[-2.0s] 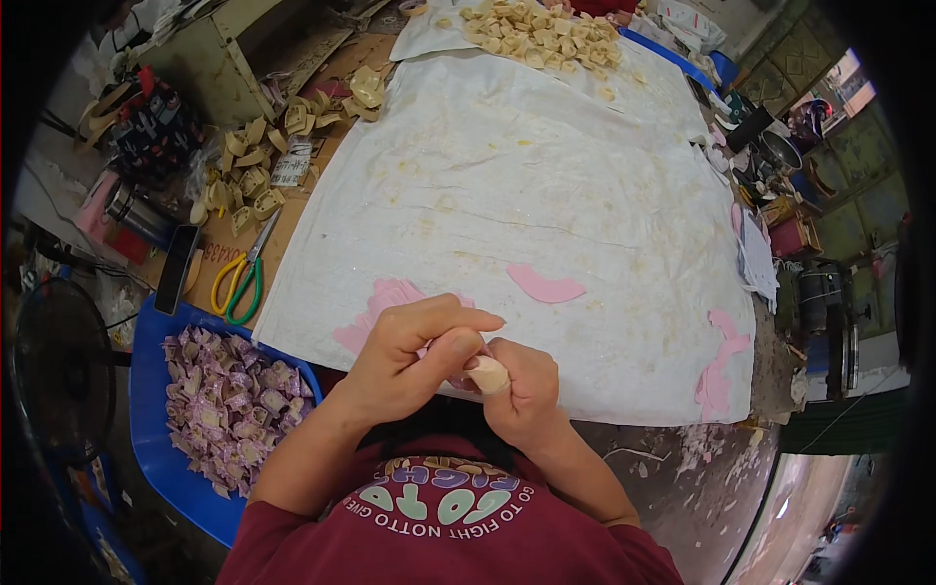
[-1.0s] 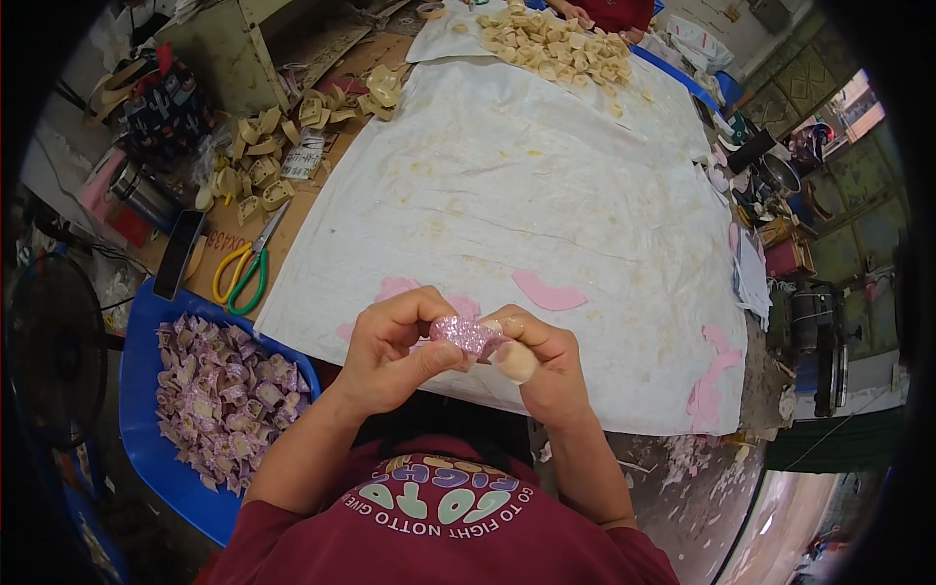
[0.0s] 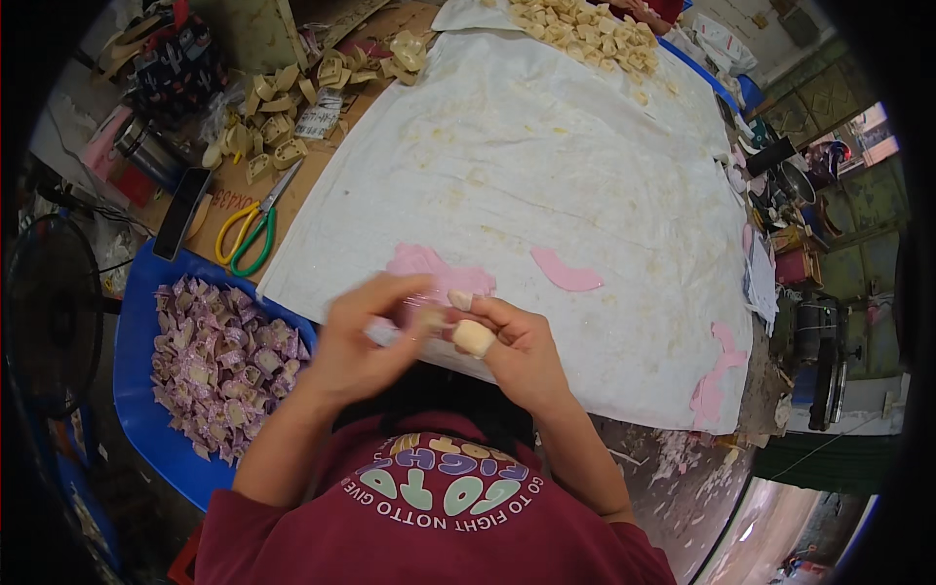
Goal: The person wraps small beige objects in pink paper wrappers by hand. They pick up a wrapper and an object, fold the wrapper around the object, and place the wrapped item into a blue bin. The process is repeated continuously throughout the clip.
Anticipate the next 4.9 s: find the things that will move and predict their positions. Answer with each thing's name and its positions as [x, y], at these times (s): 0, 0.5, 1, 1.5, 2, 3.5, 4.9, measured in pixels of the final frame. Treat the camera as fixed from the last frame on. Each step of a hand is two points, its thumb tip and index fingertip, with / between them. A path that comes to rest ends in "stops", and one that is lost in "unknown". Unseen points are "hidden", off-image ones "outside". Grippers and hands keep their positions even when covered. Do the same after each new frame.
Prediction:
curved pink paper wrapper: hidden [417, 281] [429, 266] [550, 264] [583, 261] [561, 270] hidden
curved pink paper wrapper: hidden hidden hidden hidden hidden [444, 263] [564, 278]
left hand: [429, 322]/[431, 280] [264, 327]/[238, 297] [426, 337]/[427, 315] [424, 326]/[431, 308] [419, 329]/[425, 314] [426, 320]/[433, 305] [404, 334]/[411, 314]
right hand: [462, 329]/[452, 305] [439, 303]/[444, 292] [456, 281]/[457, 282] [578, 286]/[576, 270] [588, 296]/[585, 266] [468, 282]/[468, 283] [445, 298]/[449, 287]

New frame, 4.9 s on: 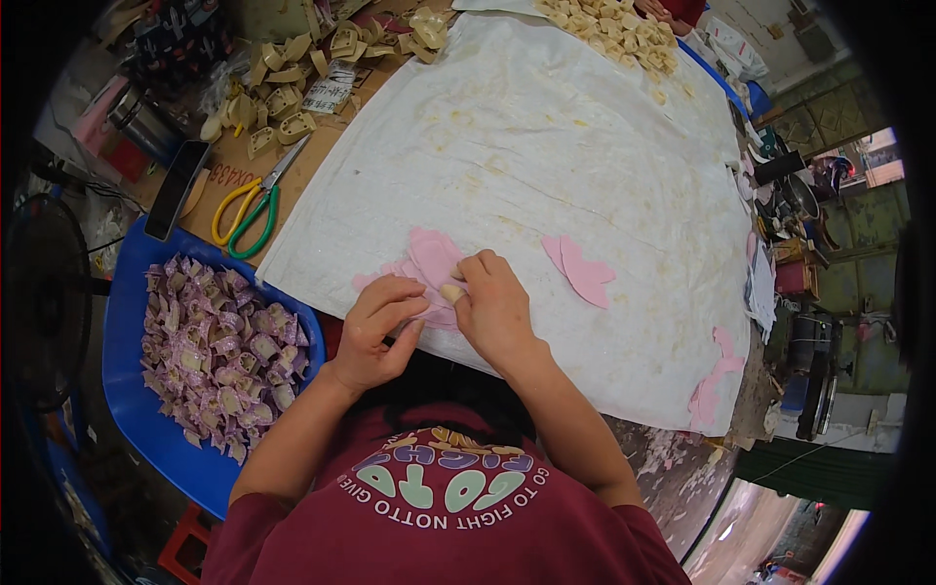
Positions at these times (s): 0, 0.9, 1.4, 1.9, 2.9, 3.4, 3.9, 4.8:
curved pink paper wrapper: [434, 259] [580, 265] [588, 270] [591, 271] hidden hidden hidden hidden
curved pink paper wrapper: hidden hidden [455, 273] [437, 258] [593, 271] [593, 271] hidden hidden
curved pink paper wrapper: hidden hidden hidden hidden [438, 259] [446, 249] [584, 264] [595, 270]
left hand: [414, 325]/[424, 305] [429, 308]/[439, 288] [396, 292]/[400, 271] [405, 312]/[414, 296] [417, 315]/[426, 295] [443, 312]/[451, 289] [439, 313]/[446, 291] [458, 309]/[454, 285]
right hand: [458, 288]/[463, 277] [606, 292]/[605, 278] [599, 290]/[606, 280] [465, 282]/[466, 277] [464, 285]/[468, 271] [478, 270]/[477, 269] [597, 289]/[598, 280] [499, 248]/[497, 254]

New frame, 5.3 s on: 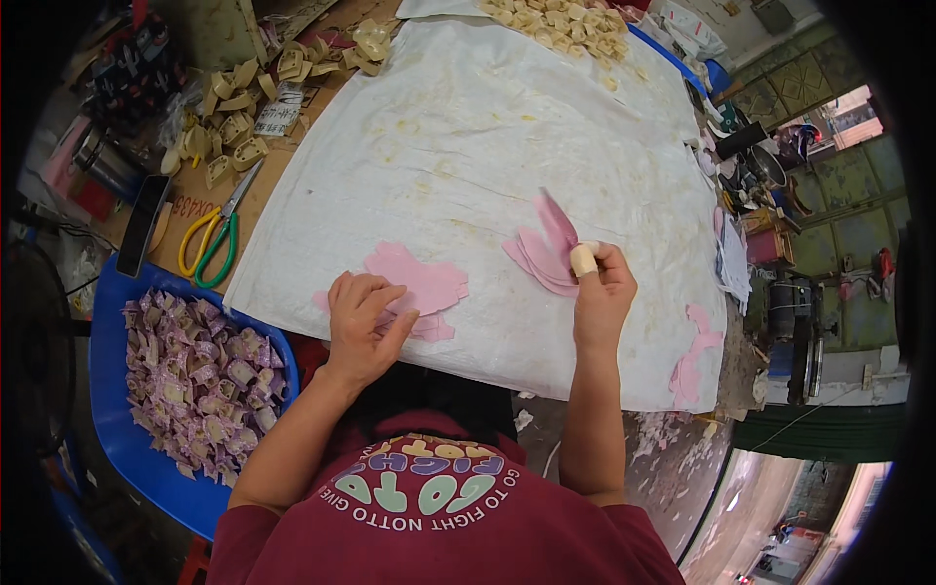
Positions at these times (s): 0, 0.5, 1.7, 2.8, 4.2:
curved pink paper wrapper: [559, 230] [553, 256] hidden hidden hidden
curved pink paper wrapper: hidden hidden [488, 234] [552, 262] hidden
curved pink paper wrapper: hidden hidden hidden [420, 257] [544, 255]
left hand: [412, 316]/[403, 293] [382, 302]/[379, 286] [396, 336]/[399, 319] [409, 335]/[408, 314] [406, 334]/[402, 321]
right hand: [577, 252]/[578, 249] [562, 289]/[568, 276] [513, 256]/[512, 255] [453, 272]/[453, 270] [430, 299]/[429, 290]

